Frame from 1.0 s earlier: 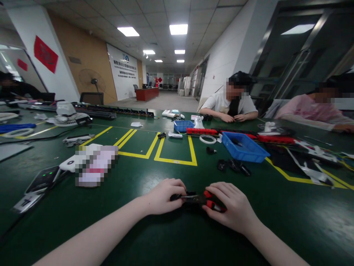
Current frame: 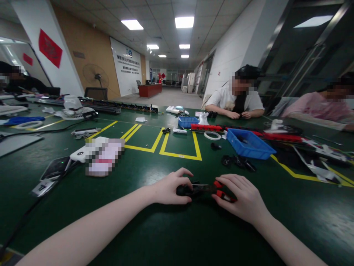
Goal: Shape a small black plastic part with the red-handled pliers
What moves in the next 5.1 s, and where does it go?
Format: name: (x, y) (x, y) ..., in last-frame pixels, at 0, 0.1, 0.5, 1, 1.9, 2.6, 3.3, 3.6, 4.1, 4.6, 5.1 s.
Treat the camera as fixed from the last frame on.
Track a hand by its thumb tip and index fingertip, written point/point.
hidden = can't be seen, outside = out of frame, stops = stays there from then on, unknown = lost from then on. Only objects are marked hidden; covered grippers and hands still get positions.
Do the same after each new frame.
red-handled pliers: (213, 190) (213, 190) (210, 192) (210, 193) (211, 197) stops
right hand: (215, 194)/(215, 180) (215, 193)/(215, 180) (213, 196)/(212, 182) (212, 197)/(212, 184) (214, 200)/(212, 188) stops

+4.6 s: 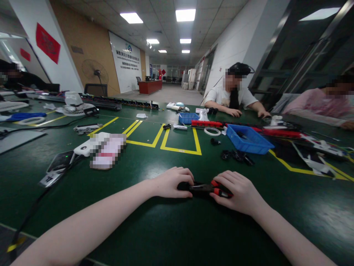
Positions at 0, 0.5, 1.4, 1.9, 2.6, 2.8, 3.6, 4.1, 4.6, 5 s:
left hand: (192, 198)/(192, 189) (191, 198)/(191, 189) (192, 197)/(192, 188) (192, 197)/(192, 190) (192, 198)/(192, 192) (192, 194)/(191, 191) (190, 190)/(191, 192) (190, 189)/(191, 191) (189, 196)/(192, 191) (190, 197)/(192, 190)

